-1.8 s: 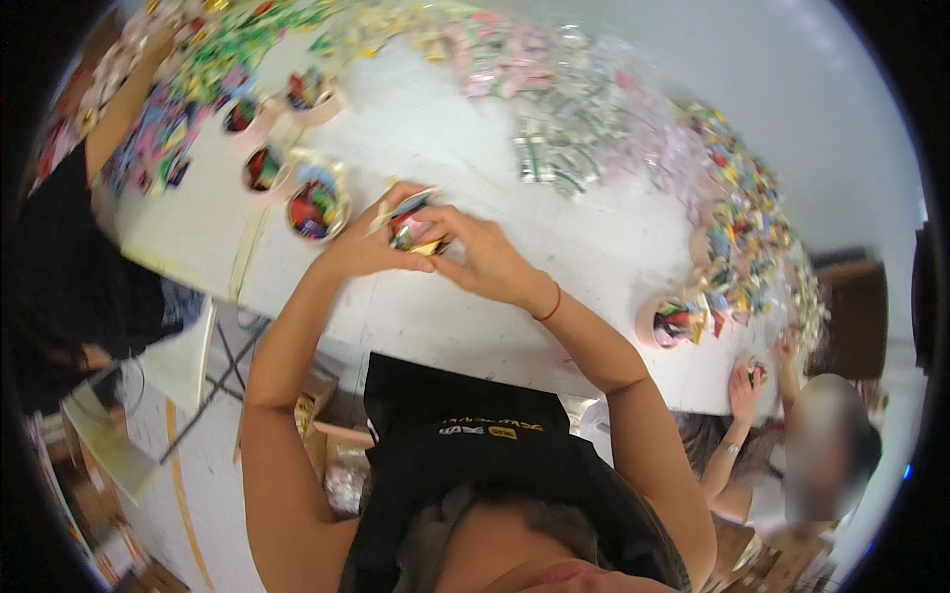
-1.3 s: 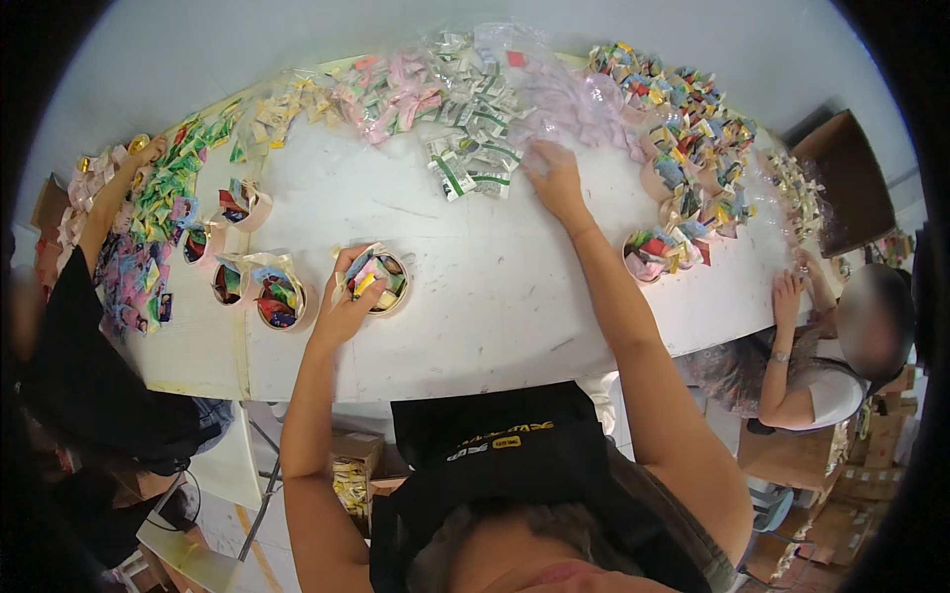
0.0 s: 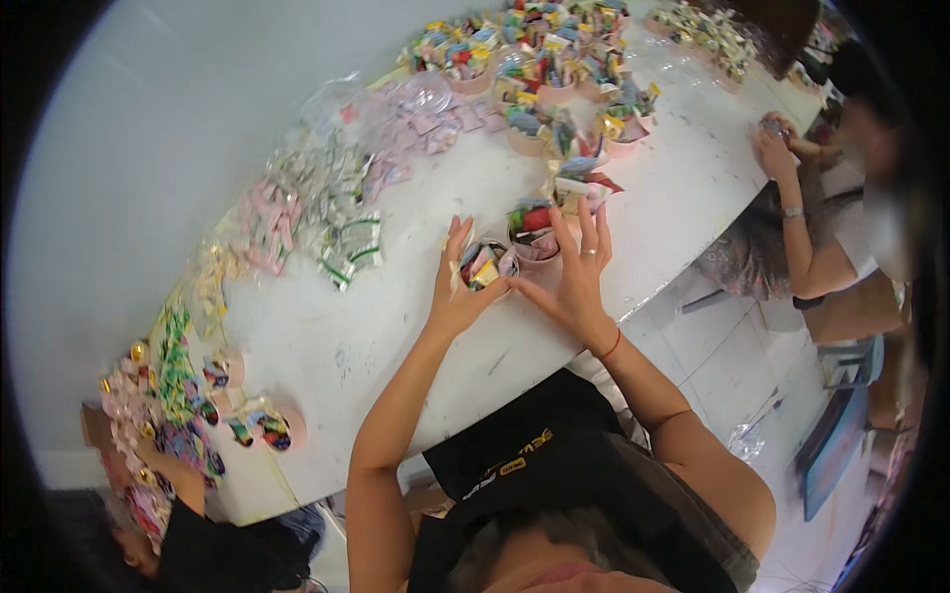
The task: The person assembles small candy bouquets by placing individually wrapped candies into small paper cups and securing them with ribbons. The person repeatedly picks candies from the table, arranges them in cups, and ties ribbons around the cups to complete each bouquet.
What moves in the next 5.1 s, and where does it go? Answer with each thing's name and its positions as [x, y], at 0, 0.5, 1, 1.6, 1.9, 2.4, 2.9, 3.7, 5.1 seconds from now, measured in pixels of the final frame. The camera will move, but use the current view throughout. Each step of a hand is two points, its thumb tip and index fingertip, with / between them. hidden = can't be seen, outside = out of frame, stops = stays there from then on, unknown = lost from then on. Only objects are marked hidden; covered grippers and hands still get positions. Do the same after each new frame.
pink paper cup of candies: [487, 267] [575, 168] [615, 129] stops
pink paper cup of candies: [536, 237] [629, 182] [669, 131] stops
pink paper cup of candies: [281, 428] [281, 428] [281, 428] [302, 396] [321, 376] [366, 376] [375, 374] [381, 374] [391, 375]
pale lilac candy packet: hidden hidden hidden [475, 137] [384, 354] [376, 380] [377, 376] hidden hidden
white and green candy packet: hidden hidden hidden hidden hidden hidden [391, 207] [380, 395] [381, 392]
left hand: [503, 284]/[461, 220] [592, 183]/[538, 123] [622, 201]/[564, 135] [318, 414]/[283, 418] [331, 378]/[298, 367] [379, 387]/[346, 370] [373, 380]/[352, 374] [372, 388]/[354, 375] [383, 393]/[350, 377]
right hand: [518, 280]/[556, 215] [617, 204]/[669, 138] [653, 140]/[677, 112] [478, 143]/[469, 133] [393, 339]/[383, 332] [388, 360]/[380, 363] [400, 222]/[392, 207] [388, 390]/[371, 390] [333, 287]/[318, 286]

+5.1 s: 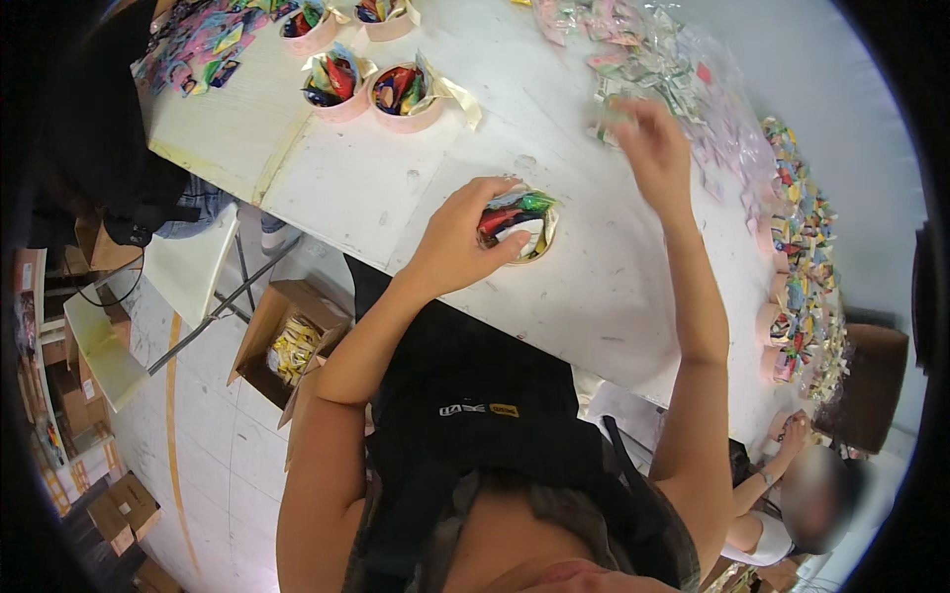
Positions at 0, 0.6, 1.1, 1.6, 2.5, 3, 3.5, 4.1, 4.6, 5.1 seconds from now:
pink paper cup of candies: [518, 225] [513, 228] [526, 232] [528, 231] [513, 217] [700, 306] [766, 325] stops
pink paper cup of candies: [404, 95] [404, 95] [404, 95] [404, 95] [404, 95] [404, 95] [501, 143] [529, 196] [536, 199] [533, 203]
white and green candy packet: [521, 234] [509, 235] [523, 238] [522, 231] [508, 216] hidden hidden hidden hidden hidden
pink candy packet: [613, 107] [550, 247] hidden hidden hidden hidden hidden hidden hidden hidden
yellow candy packet: hidden hidden hidden [451, 18] [542, 248] hidden hidden hidden hidden hidden
pale lilac candy packet: hidden hidden hidden hidden hidden [721, 190] [712, 184] [551, 212] [539, 205] [537, 200]
white and green candy packet: hidden hidden hidden hidden hidden hidden hidden hidden [635, 152] [569, 228]
left hand: [524, 238]/[515, 186] [508, 234]/[513, 186] [537, 249]/[521, 190] [534, 240]/[519, 191] [529, 218]/[515, 188] [367, 121]/[341, 80] [491, 180]/[492, 133] [521, 190]/[516, 159] [535, 207]/[523, 166] [531, 198]/[525, 171]
right hand: [610, 131]/[604, 111] [565, 253]/[549, 249] [525, 80]/[509, 70] [463, 29]/[454, 9] [544, 259]/[546, 243] [707, 334]/[718, 329] [705, 195]/[707, 183] [553, 222]/[552, 207] [618, 159]/[626, 147] [562, 234]/[569, 214]

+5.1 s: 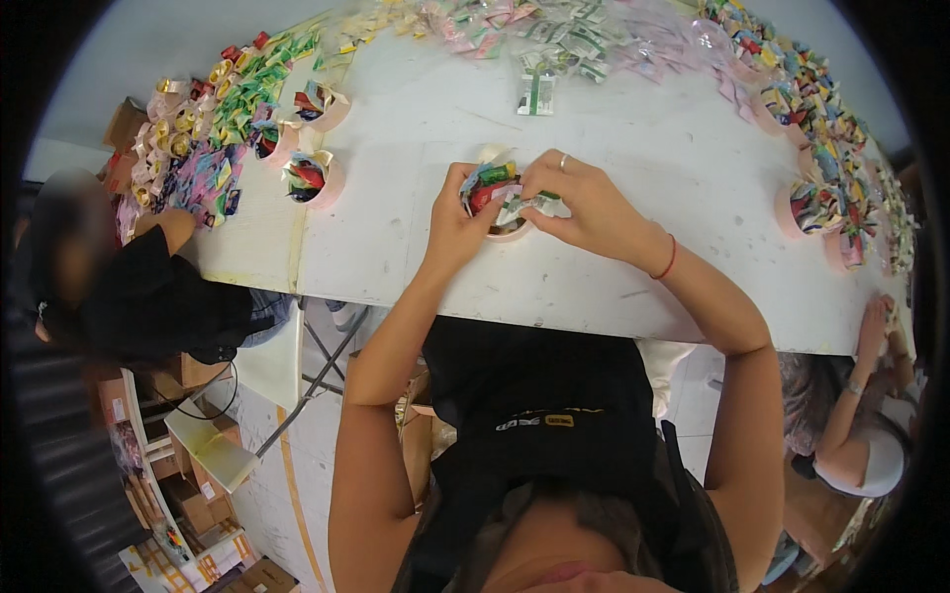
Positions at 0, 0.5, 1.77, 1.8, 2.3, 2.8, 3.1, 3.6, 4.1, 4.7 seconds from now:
pink paper cup of candies: [497, 202] [498, 202] [442, 207] [444, 205] [445, 206] [473, 196] [482, 196] [738, 200] [770, 171] [770, 171]
pink paper cup of candies: hidden hidden hidden hidden hidden hidden hidden [305, 214] [416, 215] [523, 218]
white and green candy packet: [531, 208] [512, 217] [445, 209] [448, 206] [444, 207] [461, 192] [468, 194] hidden hidden hidden
yellow candy packet: hidden hidden hidden hidden [408, 68] [504, 202] [499, 190] hidden hidden hidden
pale lilac candy packet: hidden hidden hidden hidden hidden hidden hidden hidden [653, 65] [567, 237]
left hand: [503, 197]/[487, 177] [519, 211]/[487, 177] [456, 210]/[420, 189] [462, 214]/[423, 188] [460, 217]/[426, 188] [476, 201]/[450, 176] [481, 201]/[461, 179] [349, 195]/[280, 202] [430, 216]/[377, 191] [534, 226]/[501, 185]
right hand: [528, 216]/[525, 196] [525, 201]/[522, 192] [459, 186]/[447, 180] [445, 159]/[435, 154] [422, 70]/[421, 62] [496, 211]/[493, 197] [495, 224]/[496, 189] [716, 226]/[754, 190] [659, 82]/[662, 69] [577, 246]/[567, 233]

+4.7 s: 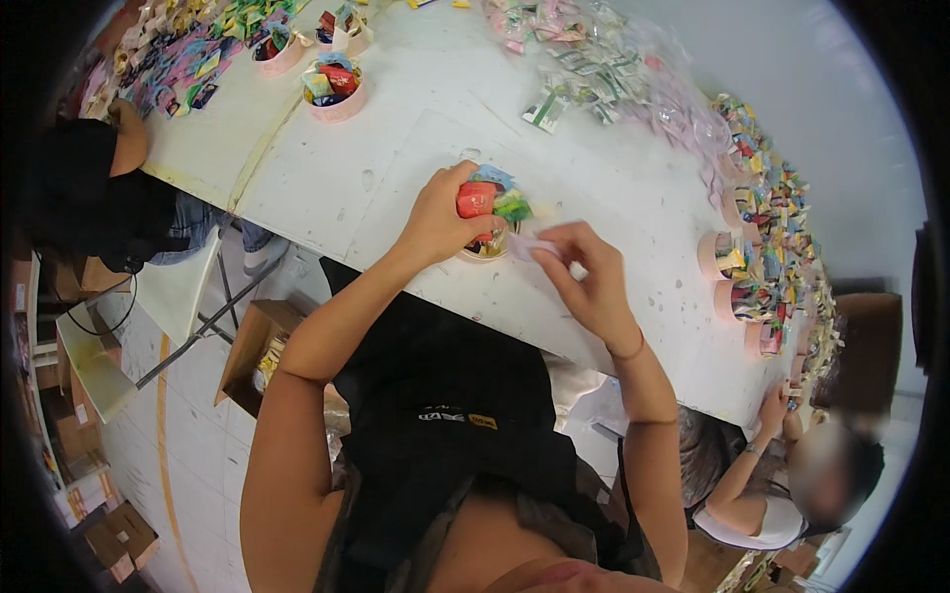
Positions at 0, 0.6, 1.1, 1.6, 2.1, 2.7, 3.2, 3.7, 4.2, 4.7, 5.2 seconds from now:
pink paper cup of candies: [487, 216] [465, 206] [466, 205] [434, 206] [436, 216] [438, 213] [433, 211] [429, 212] [432, 222] stops
pale lilac candy packet: [531, 246] [479, 209] [474, 205] [451, 192] hidden hidden hidden hidden hidden hidden hidden
white and green candy packet: hidden hidden [622, 140] [451, 227] [453, 220] [443, 218] [442, 211] hidden hidden hidden hidden
pink candy packet: hidden hidden hidden hidden hidden [525, 36] [462, 227] [422, 226] hidden hidden hidden
yellow and blue candy packet: hidden hidden hidden hidden hidden hidden hidden hidden outside [461, 186] [450, 234]
left hand: [496, 227]/[477, 178] [477, 213]/[451, 177] [467, 203]/[448, 172] [441, 193]/[422, 169] [448, 214]/[437, 185] [443, 209]/[454, 175] [443, 197]/[449, 176] [440, 231]/[439, 177] [440, 229]/[433, 191] [426, 218]/[423, 188] [441, 227]/[431, 197]
right hand: [538, 258]/[533, 242] [567, 197]/[550, 188] [620, 159]/[625, 146] [444, 231]/[444, 209] [457, 237]/[456, 202] [519, 50]/[523, 35] [469, 217]/[465, 203] [434, 237]/[431, 223] outside [469, 181]/[455, 157] [439, 282]/[451, 228]

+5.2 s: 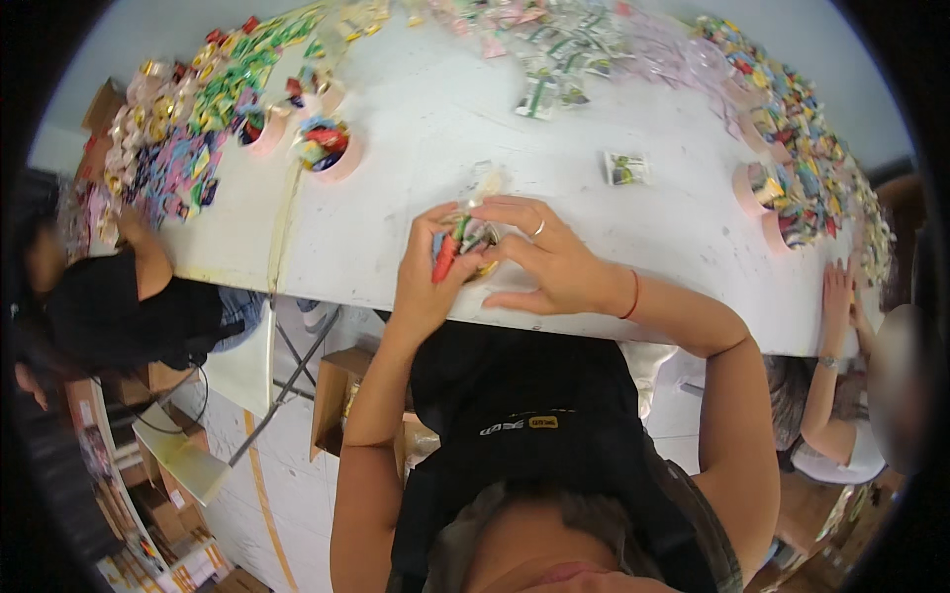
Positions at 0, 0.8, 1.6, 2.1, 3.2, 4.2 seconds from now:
pink paper cup of candies: [328, 148] [328, 148] [494, 182] [481, 183] [481, 186] [456, 186]
pink paper cup of candies: [466, 246] [744, 247] [759, 238] stops
white and green candy packet: [626, 169] [626, 169] [527, 192] [510, 188] [484, 189] [435, 178]
left hand: [477, 248]/[459, 222] [298, 171]/[267, 164] [487, 182]/[474, 160] [476, 180]/[463, 159] [485, 186]/[464, 162] [458, 195]/[443, 138]
right hand: [491, 303]/[485, 250] [722, 242]/[748, 216] [535, 189]/[529, 175] [524, 190]/[511, 170] [513, 87]/[506, 86] [411, 32]/[408, 21]

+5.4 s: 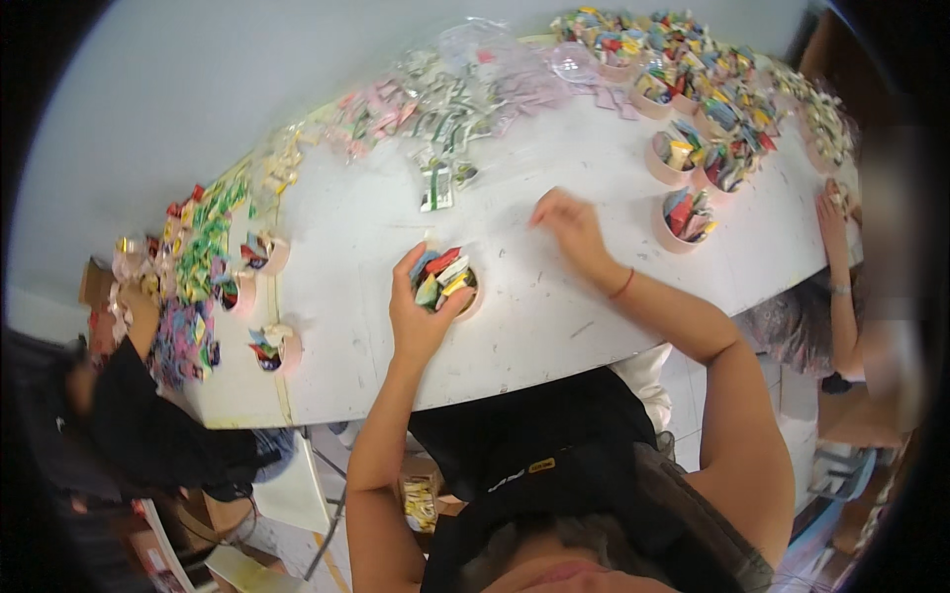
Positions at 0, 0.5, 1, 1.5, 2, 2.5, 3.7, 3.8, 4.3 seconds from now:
pink paper cup of candies: [447, 283] [459, 283] [464, 286] [463, 289] [520, 283] [650, 218] stops
pink paper cup of candies: [276, 350] [276, 350] [276, 350] [276, 350] [276, 350] [329, 342] [416, 317] [417, 317] [424, 320]
pale lilac candy packet: hidden [600, 96] [504, 261] [480, 297] hidden hidden hidden hidden hidden
white and green candy packet: hidden hidden hidden hidden hidden hidden [417, 334] [410, 312] [421, 325]
left hand: [467, 293]/[417, 248] [475, 284]/[432, 245] [470, 289]/[436, 249] [470, 289]/[442, 249] [432, 323]/[362, 288] [340, 338]/[292, 314] [402, 322]/[383, 278] [400, 321]/[382, 280] [435, 330]/[406, 292]
right hand: [539, 221]/[531, 220] [589, 119]/[592, 112] [521, 274]/[502, 254] [489, 287]/[482, 286] [540, 315]/[530, 282] [531, 218]/[520, 202] [432, 328]/[409, 321] [429, 316]/[415, 307] [443, 314]/[431, 315]

